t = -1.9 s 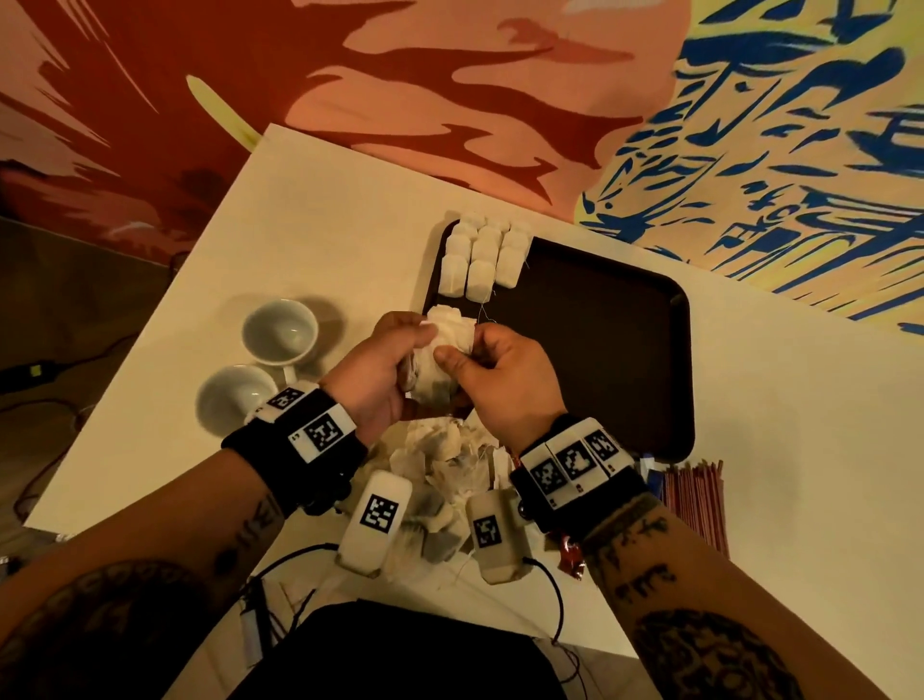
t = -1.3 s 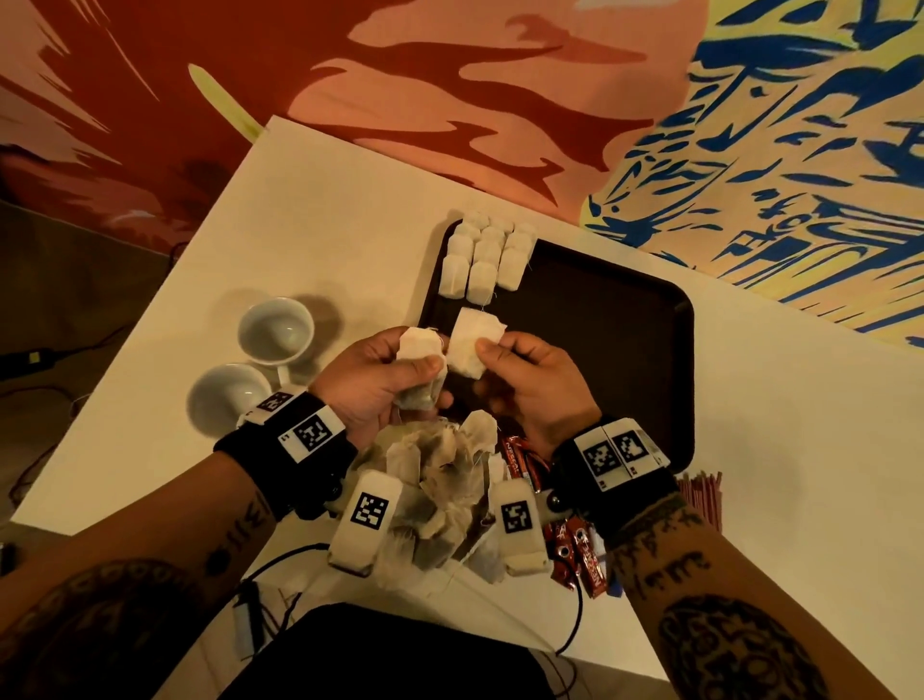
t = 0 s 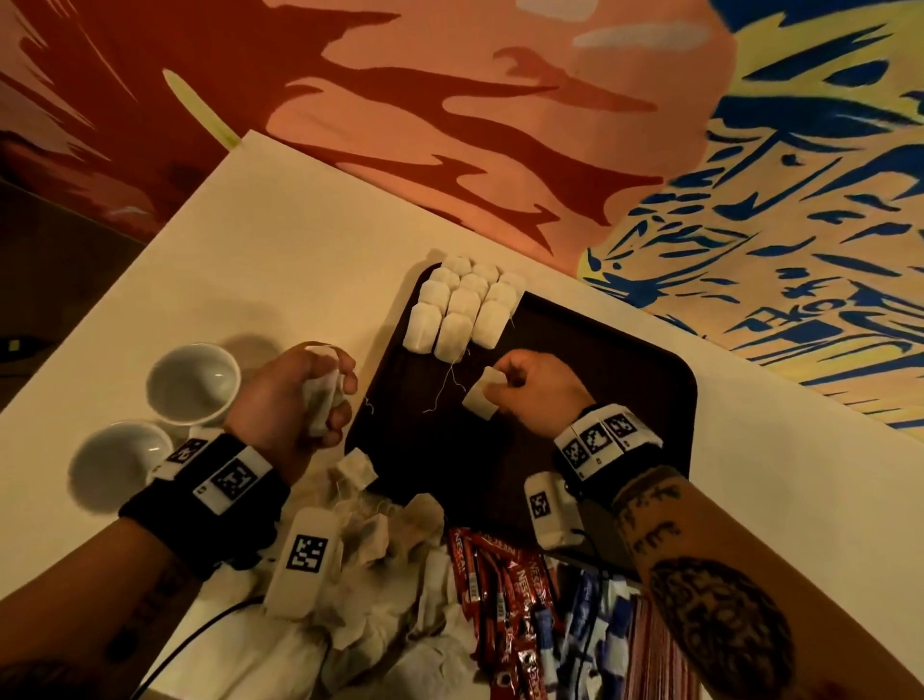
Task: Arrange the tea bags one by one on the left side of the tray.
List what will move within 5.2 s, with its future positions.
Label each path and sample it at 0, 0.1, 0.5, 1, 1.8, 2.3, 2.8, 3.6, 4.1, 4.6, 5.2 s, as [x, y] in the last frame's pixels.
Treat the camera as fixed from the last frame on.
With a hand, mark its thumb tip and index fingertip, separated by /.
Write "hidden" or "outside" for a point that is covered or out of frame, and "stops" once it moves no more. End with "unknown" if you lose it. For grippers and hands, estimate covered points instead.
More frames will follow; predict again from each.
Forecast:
white tea bag: [484, 393] [484, 379] [480, 348] [482, 346] [481, 345] stops
white tea bag: hidden hidden hidden hidden hidden [375, 372] [413, 386] [420, 369] [438, 364] [410, 349] [415, 343]
bunch of white tea bags: [321, 391] [329, 389] [359, 400] [364, 398] [369, 401] [374, 384] [366, 407] [376, 392] [342, 388] [314, 388] [345, 390]
left hand: [330, 364]/[346, 369] [339, 363]/[356, 368] [371, 374]/[387, 378] [375, 375]/[393, 377] [379, 373]/[401, 374] [410, 361]/[403, 361] [391, 379]/[406, 376] [408, 376]/[414, 372] [376, 378]/[377, 388] [335, 379]/[343, 390] [355, 371]/[365, 362]
right hand: [482, 385]/[487, 378] [482, 371]/[489, 368] [479, 340]/[492, 330] [478, 338]/[496, 330] [481, 355]/[506, 351] [373, 418]/[406, 404] [406, 404]/[411, 392] [427, 377]/[445, 354] [447, 339]/[455, 339] [409, 327]/[420, 325] [428, 290]/[439, 290]

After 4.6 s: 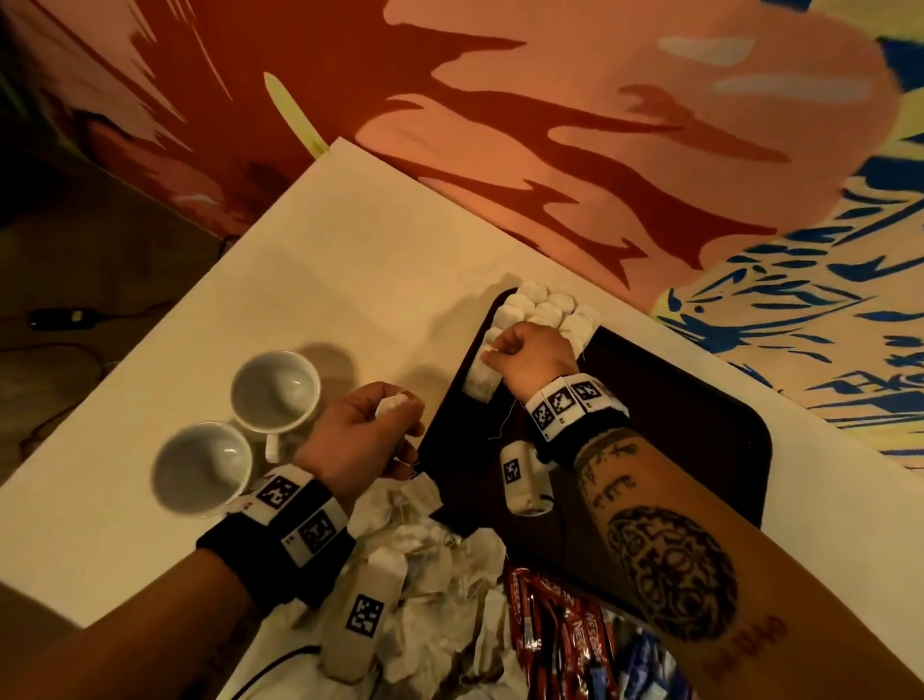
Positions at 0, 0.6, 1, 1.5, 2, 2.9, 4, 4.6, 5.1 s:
white tea bag: hidden hidden [485, 447] [543, 472] [507, 450] [513, 383] stops
white tea bag: hidden hidden hidden hidden hidden hidden [564, 492] [559, 524] [548, 495]
bunch of white tea bags: [393, 410] [427, 417] [457, 440] [478, 459] [425, 471] [428, 452] hidden hidden hidden
left hand: [415, 403]/[421, 415] [439, 399]/[449, 390] [506, 453]/[495, 406] [523, 459]/[526, 456] [426, 454]/[451, 448] [428, 445]/[451, 417] [504, 429]/[522, 438] [552, 502]/[570, 508] [524, 470]/[533, 485]
right hand: [480, 352]/[492, 351] [512, 320]/[523, 320] [495, 435]/[492, 439] [546, 447]/[541, 440] [506, 430]/[512, 432] [517, 366]/[531, 351] [544, 503]/[556, 500] [560, 488]/[558, 472] [542, 468]/[543, 473]

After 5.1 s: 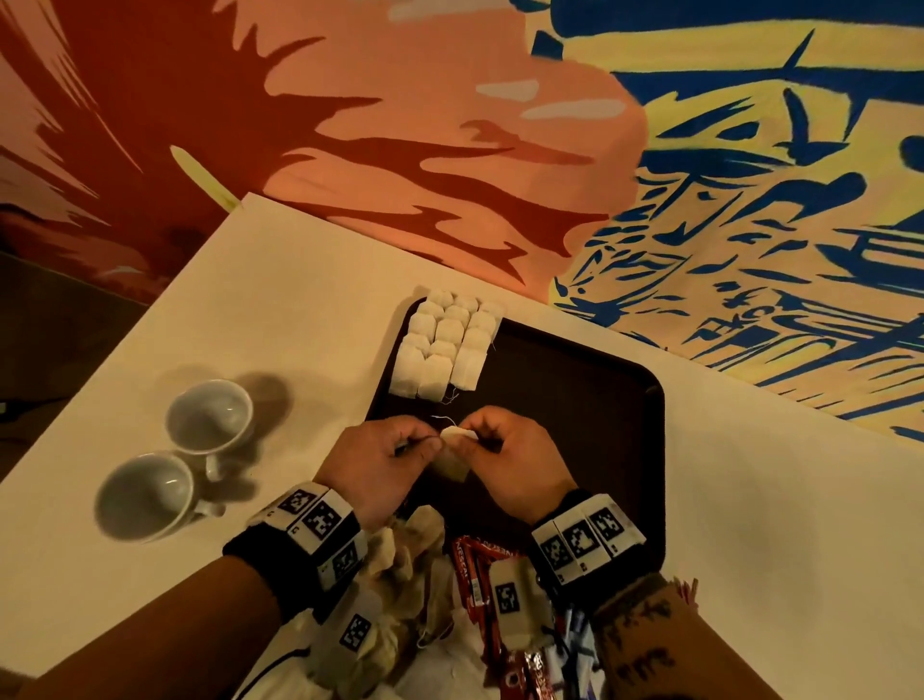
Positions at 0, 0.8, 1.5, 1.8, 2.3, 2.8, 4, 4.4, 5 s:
white tea bag: [455, 449] [460, 384] stops
white tea bag: hidden hidden [399, 433] [427, 414] [428, 464] [426, 438] [401, 391] stops
left hand: [438, 437]/[445, 447] [379, 426]/[399, 406] [429, 435]/[400, 369] [411, 419]/[412, 415] [433, 456]/[426, 386] [372, 443]/[380, 420] [358, 488]/[351, 468] [312, 514]/[321, 507] [322, 537]/[341, 496]
right hand: [452, 432]/[454, 436] [464, 376]/[472, 369] [407, 421]/[408, 419] [442, 421]/[445, 424] [437, 441]/[429, 446] [422, 426]/[422, 425] [408, 361]/[428, 357] [454, 508]/[454, 489] [470, 521]/[463, 497]

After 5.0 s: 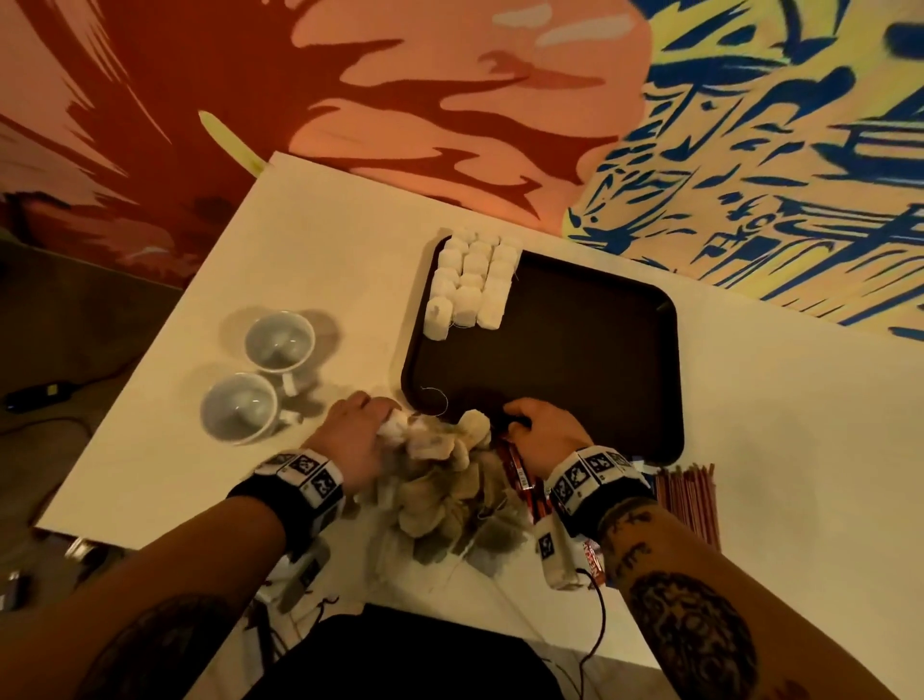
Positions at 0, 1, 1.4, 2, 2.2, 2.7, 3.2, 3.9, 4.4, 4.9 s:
white tea bag: hidden [467, 357] [485, 339] [490, 356] [490, 358] [478, 378] [462, 330] [463, 312] stops
white tea bag: hidden hidden hidden hidden hidden hidden [423, 318] [443, 315] [487, 331] [487, 368]
bunch of white tea bags: [396, 427] [397, 358] [426, 351] [445, 353] [450, 351] [409, 358] [418, 343] [438, 339] [447, 352] [413, 364]
left hand: [387, 440]/[397, 408] [428, 349]/[435, 343] [471, 337]/[463, 335] [483, 354]/[483, 353] [486, 349]/[490, 360] [413, 338]/[422, 348] [432, 323]/[435, 339] [451, 325]/[453, 336] [475, 335]/[481, 345] [412, 350]/[430, 341]
right hand: [513, 419]/[503, 404] [479, 352]/[486, 351] [485, 345]/[495, 330] [491, 339]/[489, 331] [484, 342]/[482, 331] [477, 361]/[474, 360] [462, 311]/[466, 309] [455, 286]/[456, 287] [484, 328]/[481, 321] [488, 363]/[487, 359]

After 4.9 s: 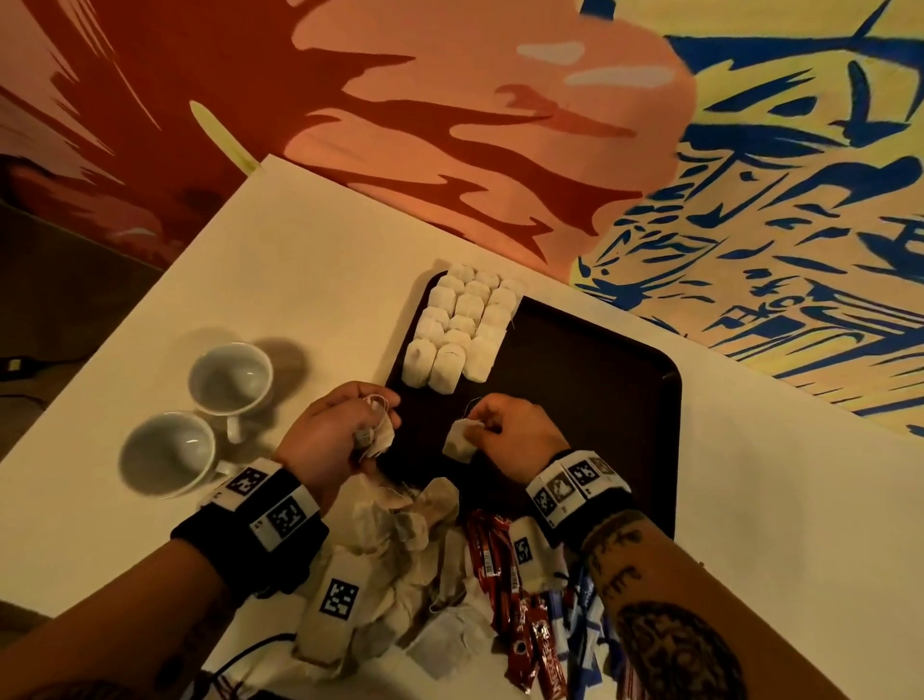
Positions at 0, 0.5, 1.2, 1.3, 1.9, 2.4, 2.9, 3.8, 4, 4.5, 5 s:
white tea bag: [462, 439] [473, 380] stops
white tea bag: hidden hidden [423, 399] [425, 397] [454, 446] [434, 441] [405, 439] [410, 382] stops
white tea bag: hidden hidden hidden hidden hidden hidden [351, 407] [352, 394] [374, 399] [434, 423] [447, 461]
bunch of white tea bags: [377, 429] [378, 406] [395, 384] [394, 379] [400, 425] [392, 445] hidden hidden hidden hidden hidden
left hand: [378, 412]/[400, 403] [384, 415]/[392, 384] [426, 393]/[416, 377] [431, 389]/[418, 371] [445, 443]/[448, 411] [433, 444]/[437, 441] [359, 415]/[367, 398] [359, 408]/[369, 401] [390, 411]/[371, 363] [442, 443]/[434, 386] [436, 475]/[441, 446]
right hand: [466, 426]/[466, 422] [478, 366]/[482, 365] [463, 347]/[464, 355] [434, 379]/[438, 374] [460, 414]/[444, 416] [445, 426]/[437, 421] [402, 422]/[408, 420] [412, 352]/[421, 346] [396, 350]/[402, 355] [451, 400]/[444, 420] [457, 447]/[449, 441]

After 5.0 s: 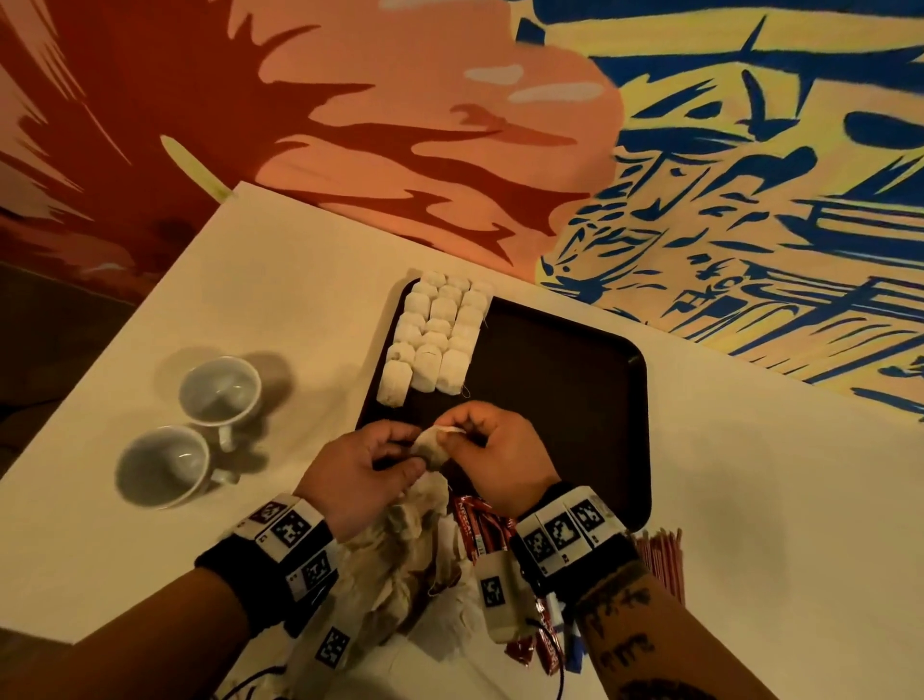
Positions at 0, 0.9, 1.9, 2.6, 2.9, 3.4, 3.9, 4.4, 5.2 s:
white tea bag: [432, 445] [418, 388] stops
white tea bag: hidden hidden hidden hidden hidden hidden [366, 473] [397, 503] [426, 457]
bunch of white tea bags: hidden hidden [368, 503] [369, 500] [364, 511] [336, 440] [346, 419] [294, 461] [347, 480]
left hand: [423, 461]/[425, 434] [340, 468]/[347, 446] [356, 522]/[367, 498] [367, 547]/[390, 506] [361, 490]/[378, 483] [339, 399]/[342, 437] [350, 384]/[363, 394] [283, 385]/[332, 441] [357, 474]/[337, 476]
right hand: [440, 432]/[432, 427] [419, 378]/[426, 372] [494, 494]/[487, 469] [494, 493]/[486, 470] [494, 495]/[485, 472] [498, 481]/[485, 462] [353, 454]/[357, 444] [384, 480]/[390, 487] [430, 439]/[428, 435]

